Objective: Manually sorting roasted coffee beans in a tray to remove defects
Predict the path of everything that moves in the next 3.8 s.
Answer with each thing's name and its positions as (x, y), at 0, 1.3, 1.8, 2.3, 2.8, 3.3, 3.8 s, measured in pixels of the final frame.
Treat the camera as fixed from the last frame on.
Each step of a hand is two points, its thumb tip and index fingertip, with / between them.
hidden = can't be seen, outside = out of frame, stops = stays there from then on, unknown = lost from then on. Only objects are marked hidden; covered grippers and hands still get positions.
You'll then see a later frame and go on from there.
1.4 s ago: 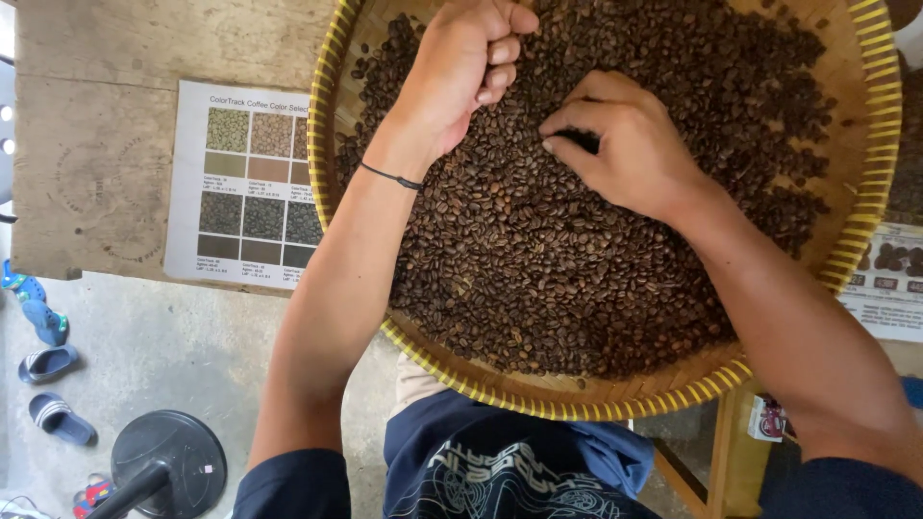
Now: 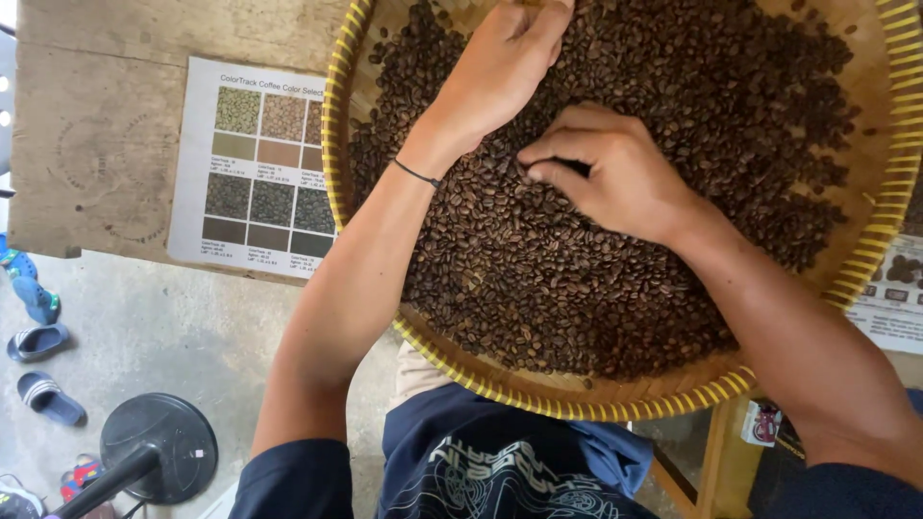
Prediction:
small handful of coffee beans: hidden hidden hidden (566, 108) (563, 97) (560, 86) hidden
left hand: outside/(529, 64) (580, 15)/(566, 82) (583, 14)/(571, 73) (605, 10)/(634, 77) outside/(542, 35) (575, 12)/(588, 74) outside/(546, 55)
right hand: (531, 171)/(520, 156) (579, 117)/(575, 103) (599, 101)/(586, 84) (591, 96)/(574, 78) (527, 177)/(518, 158) (577, 92)/(589, 86) (530, 182)/(518, 160)

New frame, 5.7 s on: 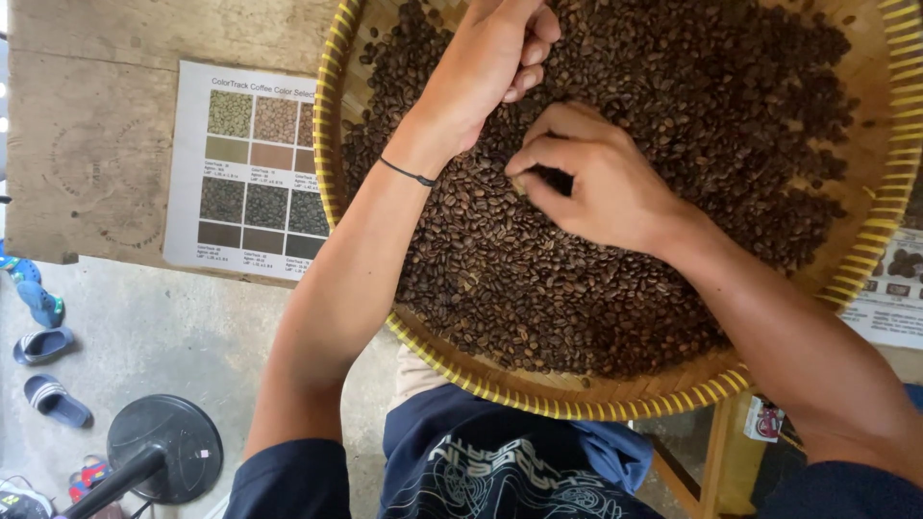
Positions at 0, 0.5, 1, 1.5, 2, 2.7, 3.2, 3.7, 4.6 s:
left hand: outside/(544, 43) outside/(541, 42) outside/(541, 44) (590, 17)/(608, 86) outside/(490, 27) (524, 44)/(510, 62) (502, 122)/(510, 117) (513, 118)/(516, 111) (484, 26)/(472, 39)
right hand: (519, 175)/(508, 171) (525, 158)/(511, 151) (490, 196)/(480, 192) (564, 84)/(565, 69) (478, 212)/(457, 135) (647, 88)/(617, 64) (640, 89)/(632, 80) (671, 87)/(644, 64) (488, 135)/(485, 128)

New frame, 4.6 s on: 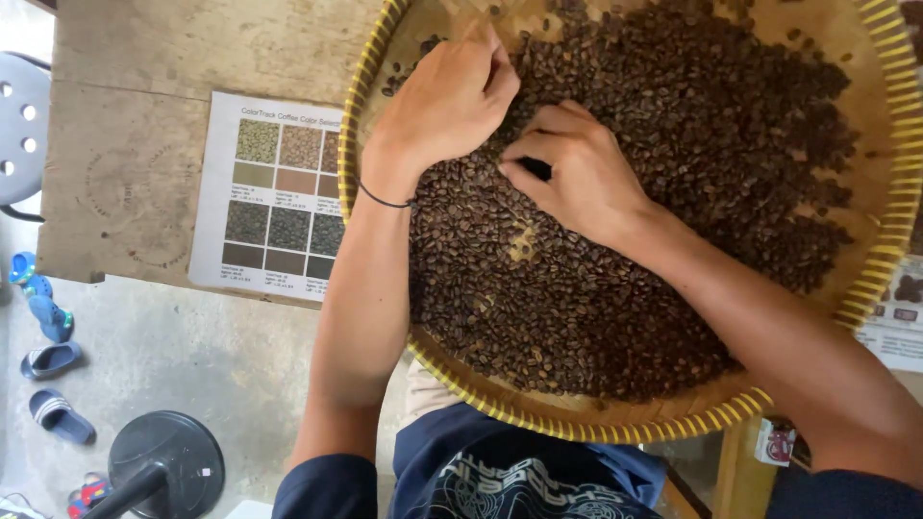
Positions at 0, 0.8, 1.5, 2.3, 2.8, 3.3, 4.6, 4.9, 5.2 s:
pile of roasted coffee beans: (617, 205) (617, 205) (617, 205) (617, 205) (617, 205) (617, 205) (606, 219) (609, 208) (607, 212)
small handful of coffee beans: hidden (515, 78) (615, 106) hidden hidden hidden hidden hidden hidden
left hand: (505, 66)/(493, 77) (548, 47)/(523, 59) (578, 30)/(613, 68) (750, 124)/(782, 34) (735, 226)/(751, 148) (719, 229)/(753, 148) (625, 272)/(652, 178) (624, 246)/(638, 153) (608, 242)/(634, 163)
right hand: (505, 166)/(503, 159) (504, 165)/(507, 160) (650, 91)/(638, 60) (612, 116)/(603, 176) outside outside (608, 198)/(633, 109) (630, 199)/(651, 114) (655, 195)/(662, 135)

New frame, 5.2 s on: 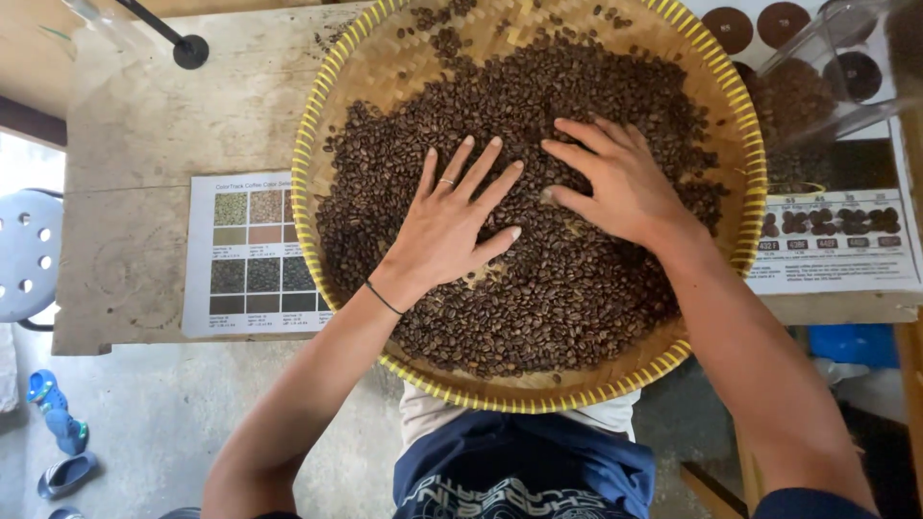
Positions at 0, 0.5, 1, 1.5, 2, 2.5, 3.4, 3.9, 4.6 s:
left hand: (518, 230)/(520, 163) (486, 185)/(465, 127) (511, 223)/(485, 144) (503, 220)/(486, 153) (533, 336)/(524, 233) (504, 202)/(492, 123) (446, 121)/(446, 81) (490, 169)/(490, 156) (455, 136)/(464, 130)
right hand: (549, 187)/(544, 140) (561, 158)/(571, 101) (523, 201)/(524, 134) (516, 243)/(508, 176) (538, 329)/(525, 228) (509, 211)/(509, 117) (536, 121)/(524, 89) (509, 174)/(512, 154) (494, 177)/(488, 169)

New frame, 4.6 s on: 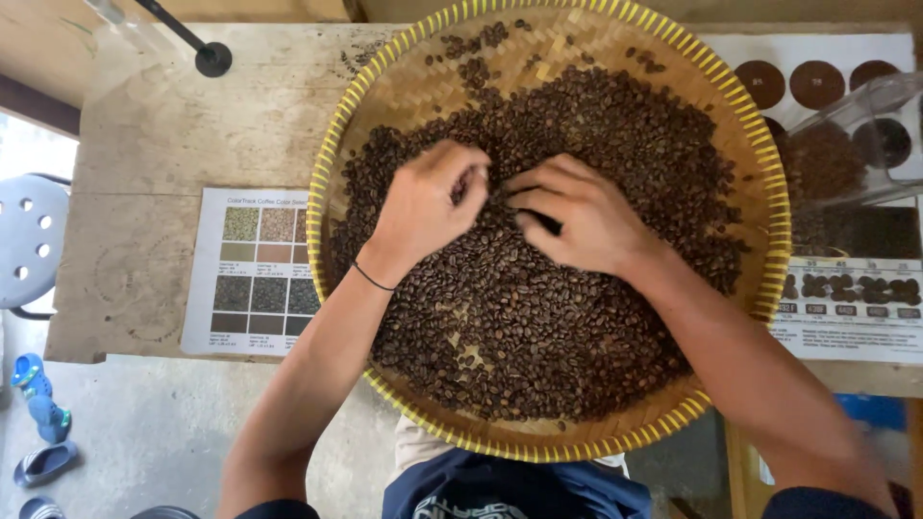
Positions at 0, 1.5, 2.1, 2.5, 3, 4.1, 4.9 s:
left hand: (481, 174)/(490, 169) (460, 151)/(463, 134) (455, 152)/(458, 148) (447, 151)/(451, 149) (493, 165)/(491, 163) (470, 198)/(476, 195) (459, 169)/(456, 172)
right hand: (517, 219)/(511, 209) (537, 179)/(531, 174) (547, 187)/(545, 181) (550, 163)/(554, 158) (552, 160)/(550, 162) (542, 181)/(537, 192) (504, 209)/(496, 201)

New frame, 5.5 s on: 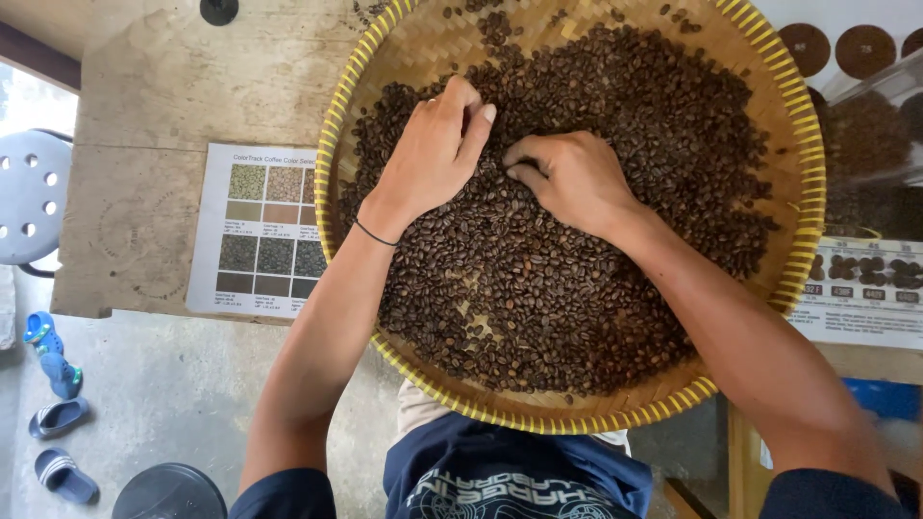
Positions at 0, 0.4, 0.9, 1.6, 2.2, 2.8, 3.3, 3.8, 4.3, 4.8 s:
left hand: (490, 109)/(472, 122) (517, 178)/(514, 174) (502, 196)/(509, 195) (563, 169)/(576, 139) (591, 156)/(583, 83) (597, 199)/(612, 175) (541, 96)/(548, 83) (603, 140)/(602, 134) (496, 61)/(508, 34) (579, 170)/(586, 116)
right hand: (511, 169)/(504, 161) (562, 124)/(560, 129) (546, 170)/(528, 160) (559, 127)/(525, 154) (724, 39)/(711, 91) (580, 115)/(581, 108) (576, 163)/(577, 152) (609, 94)/(592, 121) (602, 91)/(619, 130) (611, 80)/(610, 127)

